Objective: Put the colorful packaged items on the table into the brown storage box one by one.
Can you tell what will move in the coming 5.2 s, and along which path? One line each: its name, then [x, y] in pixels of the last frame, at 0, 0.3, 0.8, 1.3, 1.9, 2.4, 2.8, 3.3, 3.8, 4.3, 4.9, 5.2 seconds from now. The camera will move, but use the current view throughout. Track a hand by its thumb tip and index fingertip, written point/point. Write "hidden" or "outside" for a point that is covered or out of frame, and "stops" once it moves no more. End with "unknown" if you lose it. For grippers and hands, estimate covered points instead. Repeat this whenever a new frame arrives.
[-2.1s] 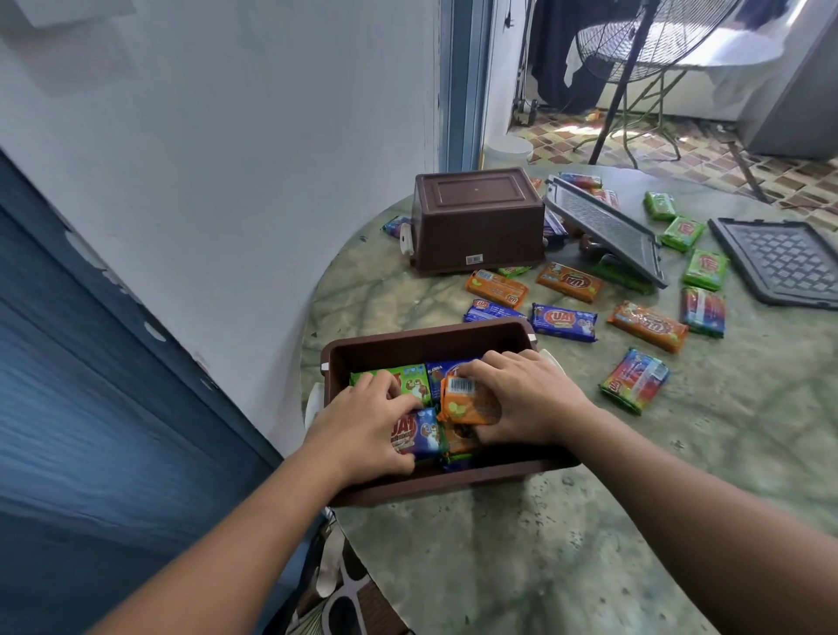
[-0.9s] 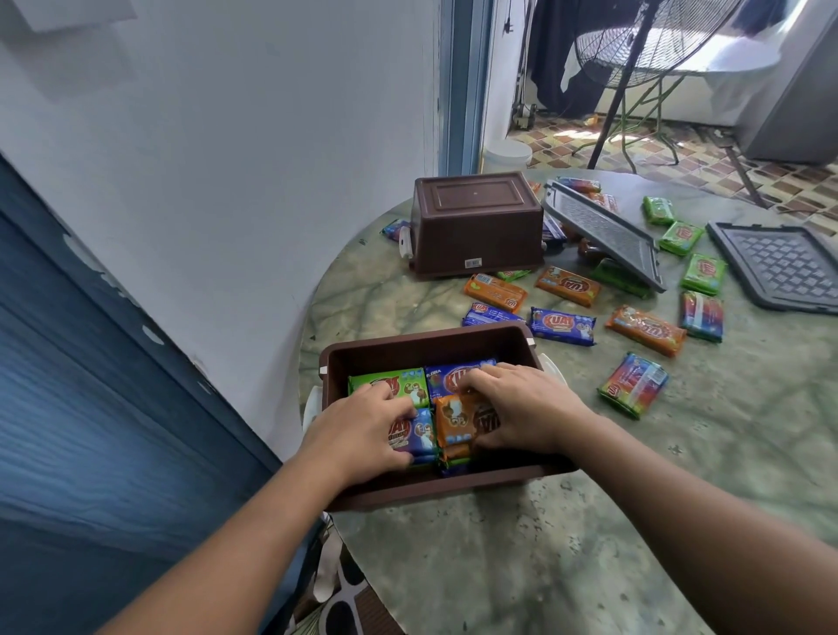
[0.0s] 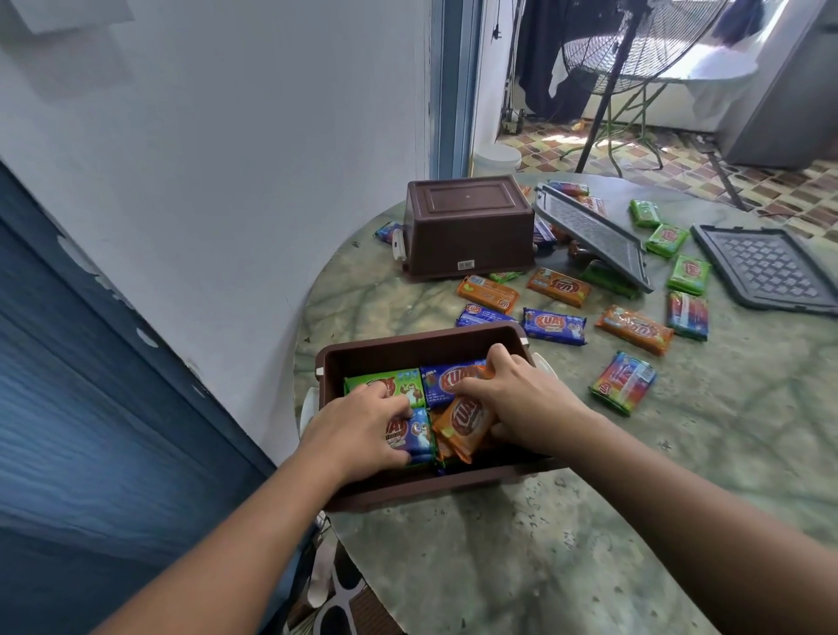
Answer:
blue Kuat packet: [484, 317] [484, 317] [484, 317] [484, 317] [497, 328] [466, 279] [414, 308] [403, 363] [398, 387] stops
blue Kuat packet: [554, 326] [554, 326] [554, 326] [554, 326] [541, 326] [522, 277] [474, 319] [462, 366] [458, 377] stops
left hand: [416, 454]/[412, 409] [416, 454]/[411, 409] [430, 381]/[416, 384] [502, 289]/[504, 293] [488, 339]/[498, 307] [479, 294]/[454, 280] [422, 331]/[400, 295] [406, 368]/[403, 346] [397, 372]/[393, 352] [405, 409]/[397, 362] [405, 409]/[399, 377] [405, 408]/[393, 385]
right hand: [478, 431]/[451, 378] [464, 453]/[457, 386] [463, 373]/[472, 369] [535, 303]/[534, 301] [546, 339]/[542, 308] [507, 289]/[523, 270] [463, 344]/[473, 295] [453, 393]/[447, 335] [452, 397]/[442, 341] [452, 398]/[447, 346] [449, 392]/[439, 353] [448, 391]/[438, 357]

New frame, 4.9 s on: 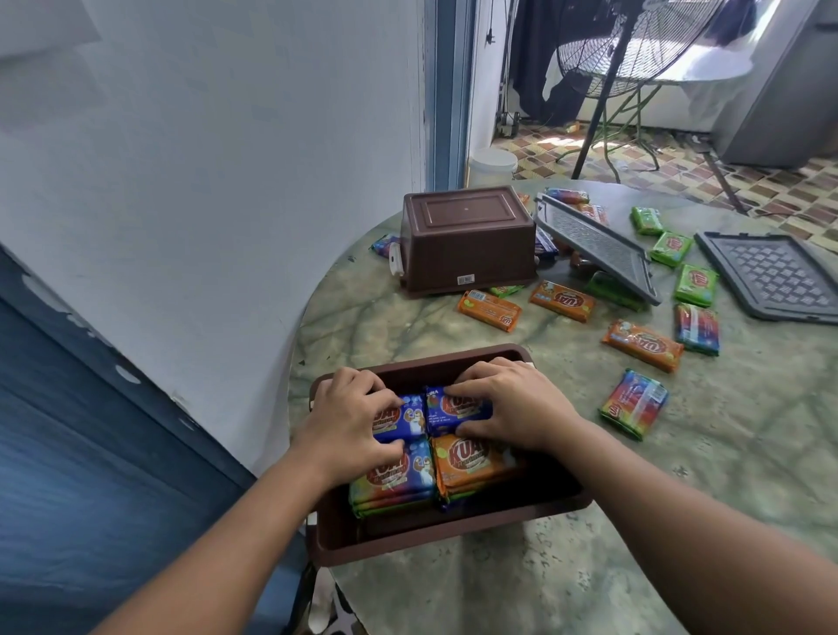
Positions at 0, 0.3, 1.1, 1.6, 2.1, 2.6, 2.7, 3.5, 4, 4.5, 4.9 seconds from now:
rainbow Kuat packet: [634, 402] [634, 402] [634, 387] [599, 364] [558, 325] [549, 320] [550, 314] [477, 344] [468, 424] stops
orange Kuat packet: [490, 309] [490, 309] hidden hidden [503, 313] [481, 339] [485, 328] [418, 346] [408, 437] [394, 409] [405, 432]
left hand: [406, 443]/[398, 406] [405, 443]/[393, 416] [559, 328]/[542, 335] [557, 317]/[545, 319] [485, 318]/[499, 305] [491, 352]/[482, 320] [492, 347]/[481, 315] [437, 376]/[403, 324] [427, 474]/[408, 400] [401, 429]/[396, 400] [422, 450]/[411, 412]
right hand: [452, 423]/[440, 380] [451, 422]/[439, 384] [606, 380]/[665, 371] [569, 379]/[628, 349] [535, 350]/[574, 309] [528, 346]/[565, 303] [527, 340]/[566, 296] [461, 383]/[485, 306] [466, 467]/[456, 372] [467, 459]/[454, 367] [468, 458]/[453, 367]

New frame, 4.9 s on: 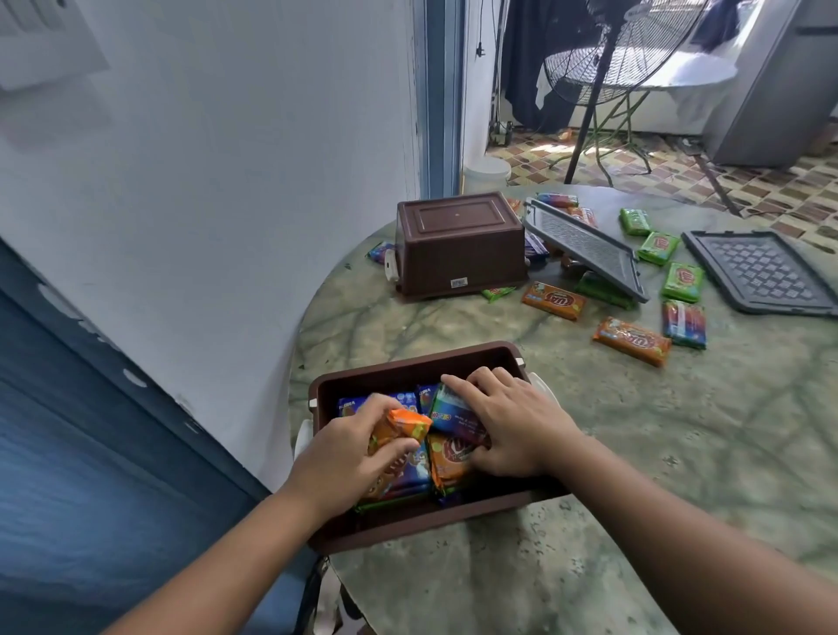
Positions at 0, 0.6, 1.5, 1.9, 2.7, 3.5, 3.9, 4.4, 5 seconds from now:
rainbow Kuat packet: [458, 414] [456, 411] [463, 401] [476, 381] [468, 448] [468, 425] [469, 427] [470, 427] [472, 420]
orange Kuat packet: [399, 427] [404, 464] [397, 454] [399, 452] [400, 451] [390, 440] [399, 455] [398, 449] [402, 448]
left hand: [416, 442]/[405, 407] [429, 497]/[409, 436] [423, 480]/[410, 418] [422, 480]/[412, 415] [417, 480]/[409, 418] [366, 415]/[341, 418] [406, 483]/[404, 428] stops
right hand: [461, 451]/[445, 364] [463, 453]/[446, 364] [461, 447]/[457, 366] [452, 406]/[476, 356] [471, 495]/[463, 422] [458, 478]/[455, 403] [457, 477]/[458, 412] [455, 473]/[461, 420] [462, 457]/[456, 373]

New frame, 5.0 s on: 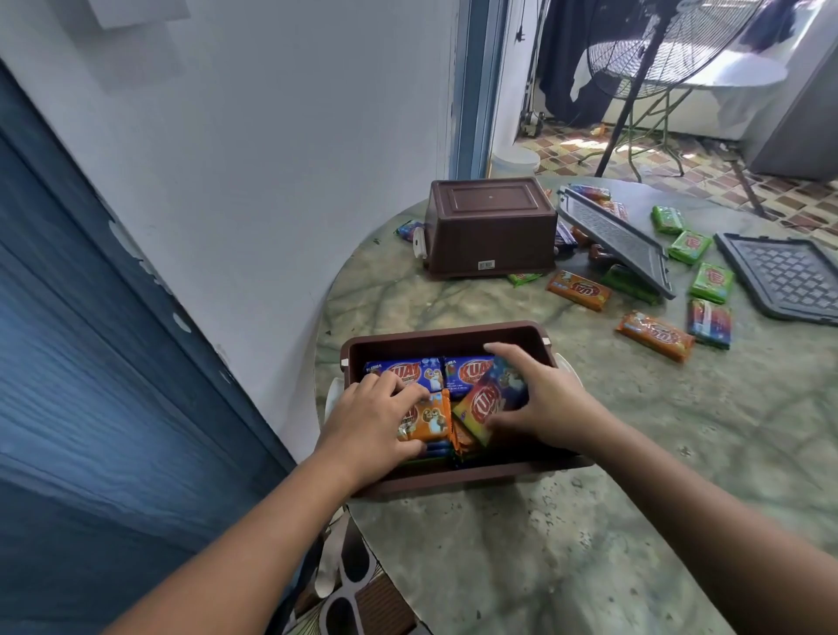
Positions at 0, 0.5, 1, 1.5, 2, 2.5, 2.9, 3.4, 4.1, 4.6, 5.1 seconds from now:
brown storage box: [457, 411] [457, 411] [457, 411] [457, 411] [459, 411] [479, 416] [505, 441] [547, 480] [673, 549] [745, 538] outside
rainbow Kuat packet: [487, 399] [485, 414] stops
orange Kuat packet: [419, 418] [419, 417] [418, 418] [412, 433] stops
left hand: [429, 438]/[428, 388] [430, 438]/[430, 388] [430, 438]/[429, 389] [434, 410]/[397, 356] [369, 367]/[345, 378] [364, 408]/[351, 413] [388, 449]/[377, 459] [427, 514]/[416, 527] outside outside outside
right hand: [485, 423]/[485, 345] [471, 449]/[490, 382] [471, 438]/[462, 384] [468, 399]/[485, 365] [533, 364]/[540, 359] [536, 365]/[533, 346] [562, 380]/[550, 355] [584, 402]/[566, 376] [675, 443]/[642, 413] [710, 433]/[676, 409] [797, 415]/[762, 393]

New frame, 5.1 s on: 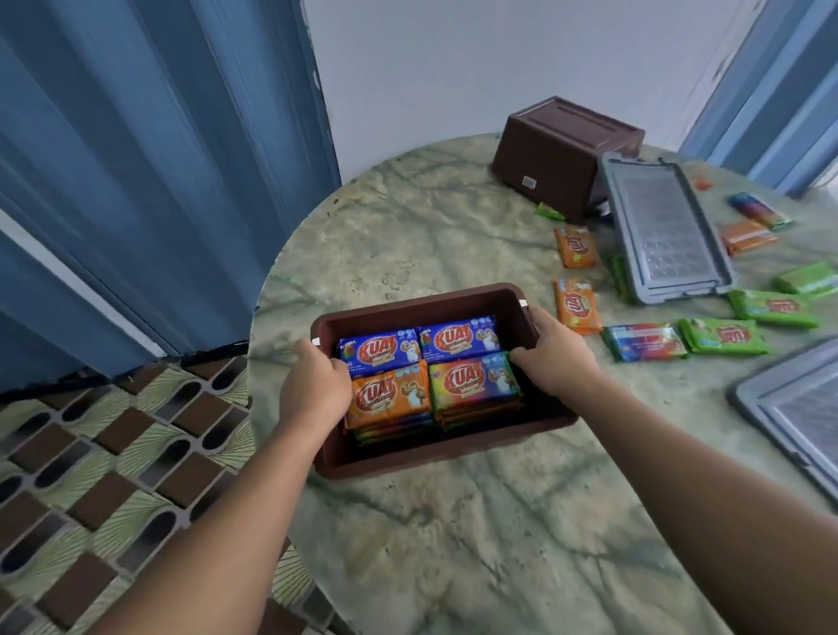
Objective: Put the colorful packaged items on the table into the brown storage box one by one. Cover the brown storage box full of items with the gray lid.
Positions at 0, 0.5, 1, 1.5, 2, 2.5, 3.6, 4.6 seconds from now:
brown storage box: [435, 382] [471, 421] [597, 488] [662, 559] [677, 562] stops
gray plastic lid: [805, 412] [805, 412] [805, 412] [805, 412] [805, 412] outside [744, 362] [576, 498]
left hand: [329, 354]/[318, 351] [348, 396]/[333, 391] [436, 462]/[422, 465] [477, 506]/[461, 508] [598, 446]/[536, 404] [837, 412]/[765, 393] [793, 343]/[678, 308] [600, 531]/[466, 502]
right hand: [515, 349]/[515, 321] [547, 382]/[541, 346] [656, 432]/[633, 385] [720, 479]/[693, 427] [760, 433]/[740, 406] outside outside [703, 472]/[722, 419]

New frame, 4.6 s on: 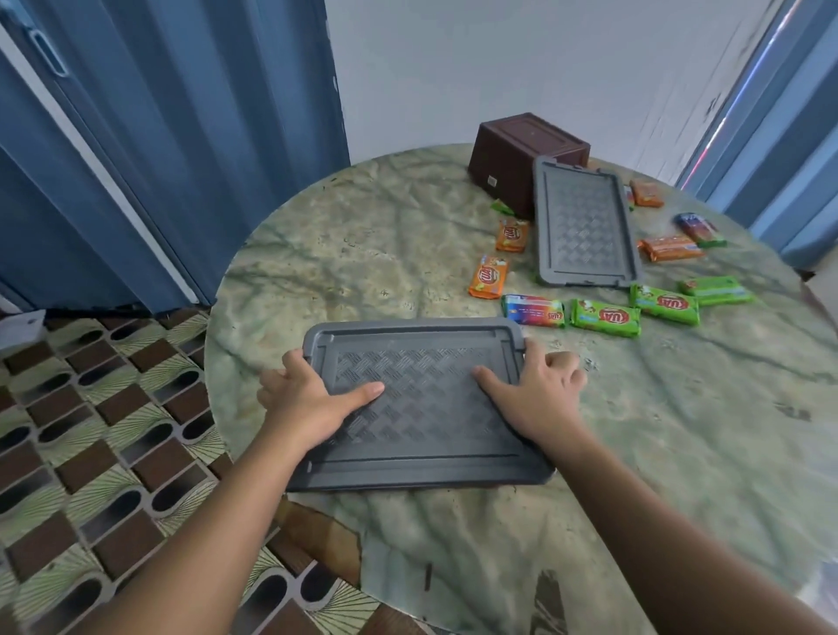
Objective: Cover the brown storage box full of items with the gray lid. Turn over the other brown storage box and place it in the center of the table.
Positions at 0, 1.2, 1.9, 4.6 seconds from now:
gray plastic lid: [419, 401] [424, 400] [422, 400] [393, 405]
left hand: [384, 383]/[307, 356] [371, 386]/[299, 361] [367, 382]/[297, 350] [566, 266]/[551, 280]
right hand: [477, 364]/[526, 344] [474, 364]/[527, 337] [503, 356]/[505, 379] [606, 173]/[599, 159]

